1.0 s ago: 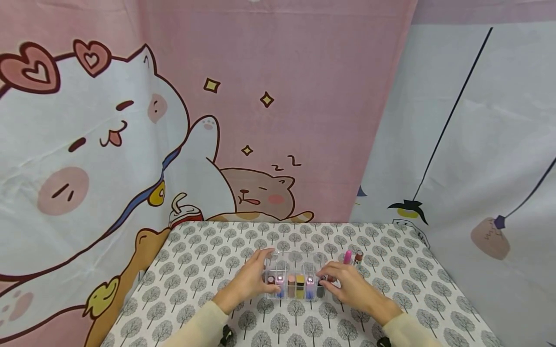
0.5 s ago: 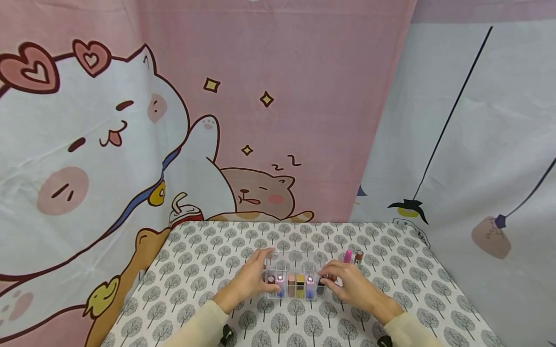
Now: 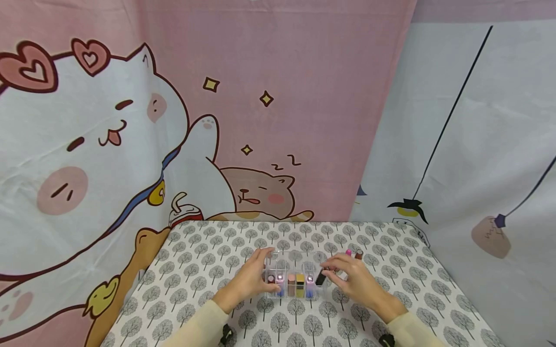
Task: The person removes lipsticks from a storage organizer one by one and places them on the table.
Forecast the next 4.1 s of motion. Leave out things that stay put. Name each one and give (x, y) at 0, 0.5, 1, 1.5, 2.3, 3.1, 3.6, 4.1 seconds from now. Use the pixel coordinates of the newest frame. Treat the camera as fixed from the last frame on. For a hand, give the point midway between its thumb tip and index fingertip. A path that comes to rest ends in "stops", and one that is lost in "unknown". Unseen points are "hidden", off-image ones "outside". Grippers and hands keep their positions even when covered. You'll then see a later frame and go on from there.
black lipstick: (321, 278) (326, 267) (337, 260) (351, 256) (368, 254) (373, 258) (370, 261) (369, 261)
right hand: (329, 272) (338, 260) (348, 253) (364, 249) (382, 248) (384, 251) (380, 253) (378, 254)

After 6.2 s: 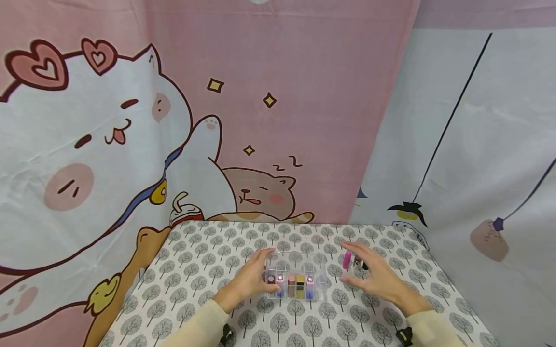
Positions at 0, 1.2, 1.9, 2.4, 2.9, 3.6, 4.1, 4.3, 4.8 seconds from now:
pink and blue gradient lipstick: (310, 286) (310, 286) (310, 286) (310, 288) (311, 287) (312, 280) (315, 273) (319, 271) (330, 264)
right hand: (347, 262) (315, 278) (312, 282) (313, 282) (315, 281) (319, 274) (325, 267) (328, 265) (342, 259)

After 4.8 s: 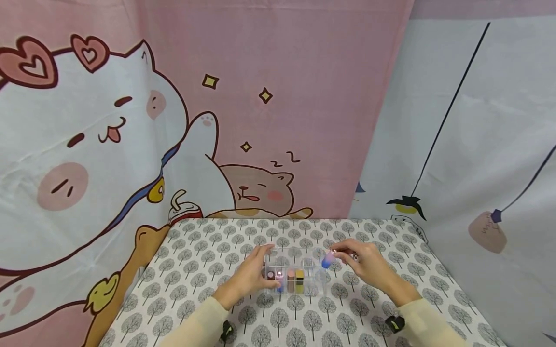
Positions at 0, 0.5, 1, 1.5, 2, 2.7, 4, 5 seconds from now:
pink and blue gradient lipstick: (328, 259) (342, 252) (358, 242) (372, 235) (382, 239) (381, 252) (378, 255) (377, 257)
right hand: (341, 254) (355, 247) (373, 237) (386, 232) (393, 235) (390, 246) (385, 248) (377, 247)

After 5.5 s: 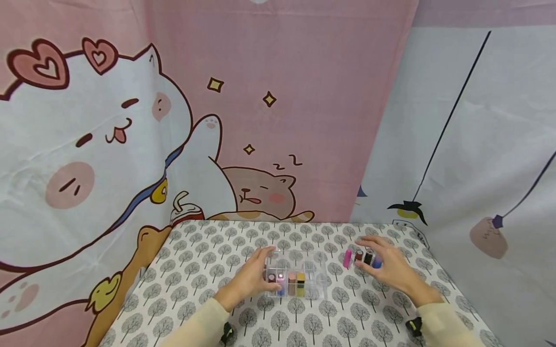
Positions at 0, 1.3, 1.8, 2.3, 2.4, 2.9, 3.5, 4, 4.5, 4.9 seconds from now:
gold lipstick with black band: (301, 284) (301, 284) (301, 284) (301, 284) (301, 284) (301, 284) (301, 282) (303, 277) (306, 272) (313, 270)
right hand: (363, 254) (321, 273) (308, 278) (302, 280) (302, 280) (304, 282) (304, 275) (306, 271) (309, 265) (317, 263)

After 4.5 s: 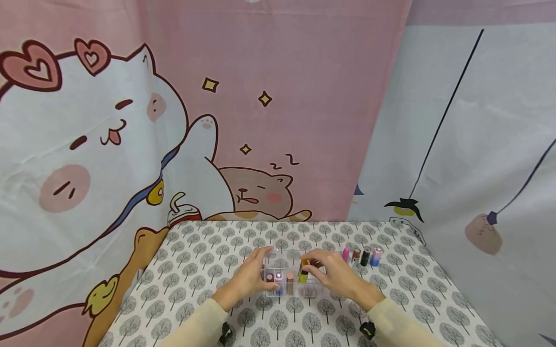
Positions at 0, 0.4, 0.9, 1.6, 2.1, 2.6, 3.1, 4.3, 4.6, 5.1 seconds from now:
gold lipstick with black band: (304, 272) (311, 269) (325, 262) (343, 260) (347, 265) stops
right hand: (307, 265) (314, 262) (332, 255) (350, 255) (355, 260) (355, 263) (354, 265) (351, 260) (343, 261) (324, 263)

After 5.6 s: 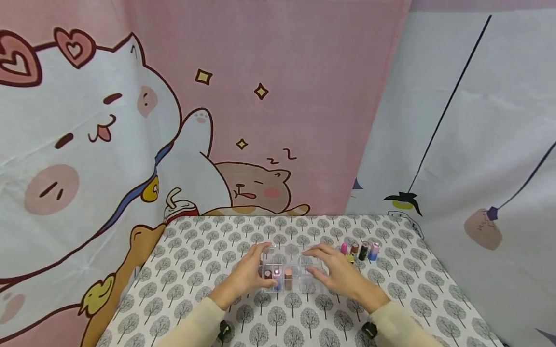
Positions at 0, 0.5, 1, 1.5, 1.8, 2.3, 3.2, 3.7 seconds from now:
right hand: (311, 262) (305, 264) (299, 268) (293, 272) (291, 273) (290, 274) (293, 271) (296, 268)

